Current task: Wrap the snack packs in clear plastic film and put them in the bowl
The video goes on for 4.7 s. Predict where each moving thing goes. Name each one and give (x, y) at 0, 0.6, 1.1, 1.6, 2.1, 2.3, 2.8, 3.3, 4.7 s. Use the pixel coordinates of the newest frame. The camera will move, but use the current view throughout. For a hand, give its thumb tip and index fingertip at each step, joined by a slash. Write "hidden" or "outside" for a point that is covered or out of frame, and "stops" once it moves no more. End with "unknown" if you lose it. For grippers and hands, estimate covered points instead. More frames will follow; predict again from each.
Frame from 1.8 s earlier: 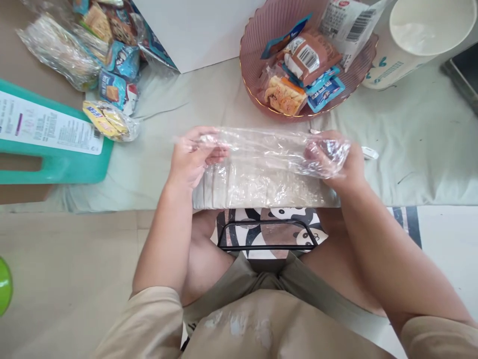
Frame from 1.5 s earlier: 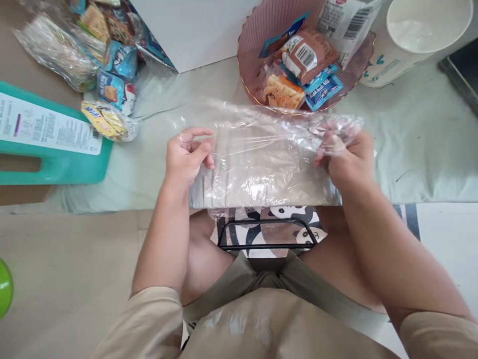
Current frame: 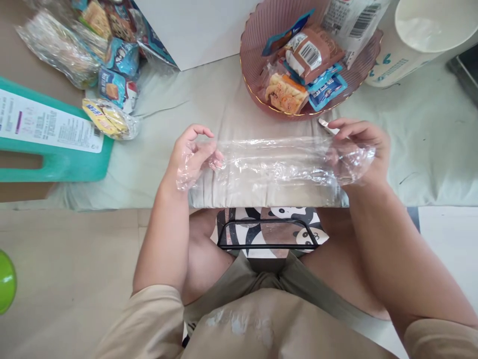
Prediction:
clear plastic film sheet: (275, 163) (278, 167) (263, 171) (268, 193) (286, 169) (287, 172) (286, 171) (283, 157) (270, 155)
left hand: (219, 142)/(211, 139) (211, 142)/(202, 144) (219, 152)/(210, 144) (235, 183)/(246, 160) (259, 152)/(263, 143) (267, 161)/(263, 145) (286, 162)/(274, 173) (260, 160)/(254, 159) (247, 156)/(245, 146)
right hand: (326, 139)/(335, 146) (335, 138)/(345, 132) (305, 163)/(315, 141) (305, 170)/(293, 146) (286, 148)/(301, 150) (292, 145)/(305, 150) (297, 148)/(307, 152) (297, 140)/(302, 147) (291, 153)/(285, 142)

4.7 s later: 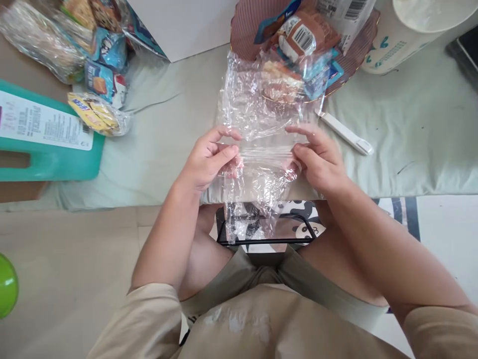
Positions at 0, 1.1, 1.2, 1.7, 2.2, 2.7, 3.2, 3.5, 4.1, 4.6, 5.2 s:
clear plastic film sheet: (265, 148) (267, 150) (268, 156) (270, 176) (258, 171) (265, 174) (268, 180) (269, 170) (265, 161) (264, 162) (257, 162)
left hand: (241, 149)/(239, 139) (250, 157)/(250, 144) (252, 162)/(253, 152) (245, 153)/(244, 154) (230, 131)/(233, 153) (229, 165)/(238, 149) (254, 170)/(246, 152) (254, 162)/(246, 143) (253, 151)/(241, 130) (247, 157)/(243, 138) (247, 157)/(251, 139)
right hand: (286, 144)/(280, 134) (283, 157)/(288, 132) (283, 156)/(290, 129) (291, 159)/(293, 170) (295, 165)/(279, 178) (303, 149)/(298, 139) (273, 160)/(282, 156) (290, 143)/(293, 126) (278, 165)/(281, 129) (289, 152)/(296, 132) (278, 171)/(263, 159)

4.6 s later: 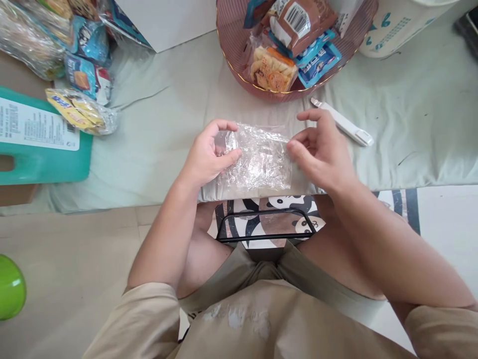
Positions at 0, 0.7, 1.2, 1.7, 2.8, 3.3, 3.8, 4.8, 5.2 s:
clear plastic film sheet: (258, 158) (251, 158) (252, 146) (252, 146) (252, 143) stops
left hand: (240, 153)/(236, 132) (240, 152)/(244, 133) (246, 167)/(240, 143) unknown
right hand: (283, 146)/(291, 124) (273, 166)/(256, 155) (264, 182)/(252, 156) (270, 139)/(266, 153) (260, 162)/(256, 150) stops

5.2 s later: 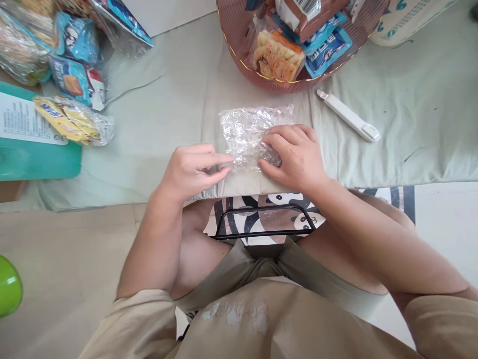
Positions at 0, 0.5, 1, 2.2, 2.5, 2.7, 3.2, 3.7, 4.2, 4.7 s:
clear plastic film sheet: (252, 135) (252, 135) (252, 135) (252, 134) (252, 134) (254, 131) (247, 145) (242, 141) (269, 140) (259, 123)
left hand: (225, 163)/(229, 165) (230, 161)/(235, 167) (225, 162)/(233, 166) (232, 164)/(235, 169) (226, 162)/(228, 166) (212, 149)/(210, 155) (240, 131)/(228, 139) (224, 115)/(222, 129) (238, 108)/(238, 128) (218, 102)/(225, 115)
right hand: (262, 156)/(261, 145) (262, 157)/(261, 146) (262, 157)/(260, 146) (263, 157)/(260, 147) (265, 156)/(261, 147) (268, 156)/(259, 144) (274, 160)/(250, 151) (290, 146)/(282, 120) (314, 108)/(298, 126) (281, 133)/(282, 140)

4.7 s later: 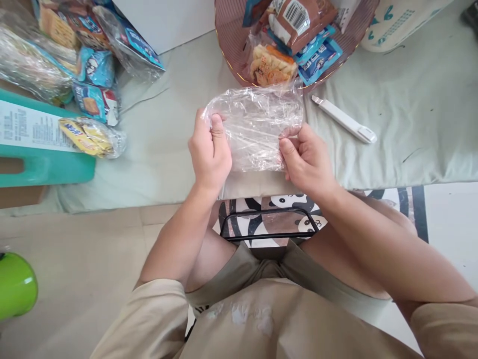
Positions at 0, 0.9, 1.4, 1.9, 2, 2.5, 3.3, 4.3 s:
clear plastic film sheet: (255, 130) (261, 134) (264, 147) (263, 136) (253, 130) (261, 136) (273, 134) (265, 143)
left hand: (216, 112)/(225, 123) (240, 129)/(229, 130) (231, 128)/(232, 140) (240, 135)/(221, 109) (234, 125)/(210, 102) (241, 125)/(216, 103) (266, 134)/(273, 127) (274, 142)/(263, 125)
right hand: (277, 138)/(279, 145) (287, 127)/(279, 128) (303, 122)/(289, 141) (275, 141)/(285, 143) (276, 137)/(288, 136) (264, 156)/(282, 152) (276, 136)/(276, 140) (269, 135)/(281, 140)

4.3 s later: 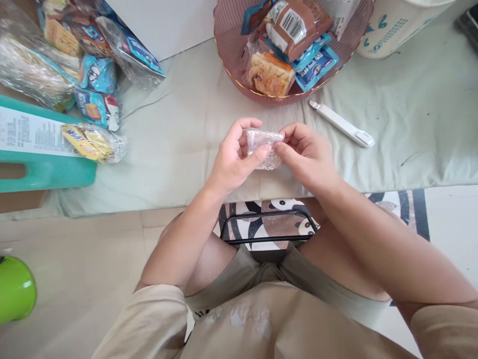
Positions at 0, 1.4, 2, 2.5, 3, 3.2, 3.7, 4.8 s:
clear plastic film sheet: (264, 148) outside outside outside outside outside hidden hidden
film-wrapped blue snack pack: (133, 54) (133, 54) (133, 54) (133, 54) (133, 54) (133, 54) (133, 54) (249, 131)
left hand: (272, 146)/(261, 130) outside outside unknown
right hand: (267, 140)/(279, 145) (471, 33)/(433, 67) (469, 38)/(446, 59) (455, 37)/(439, 55) (451, 24)/(423, 60) (443, 16)/(389, 95) (184, 124)/(188, 127) (244, 184)/(234, 139)

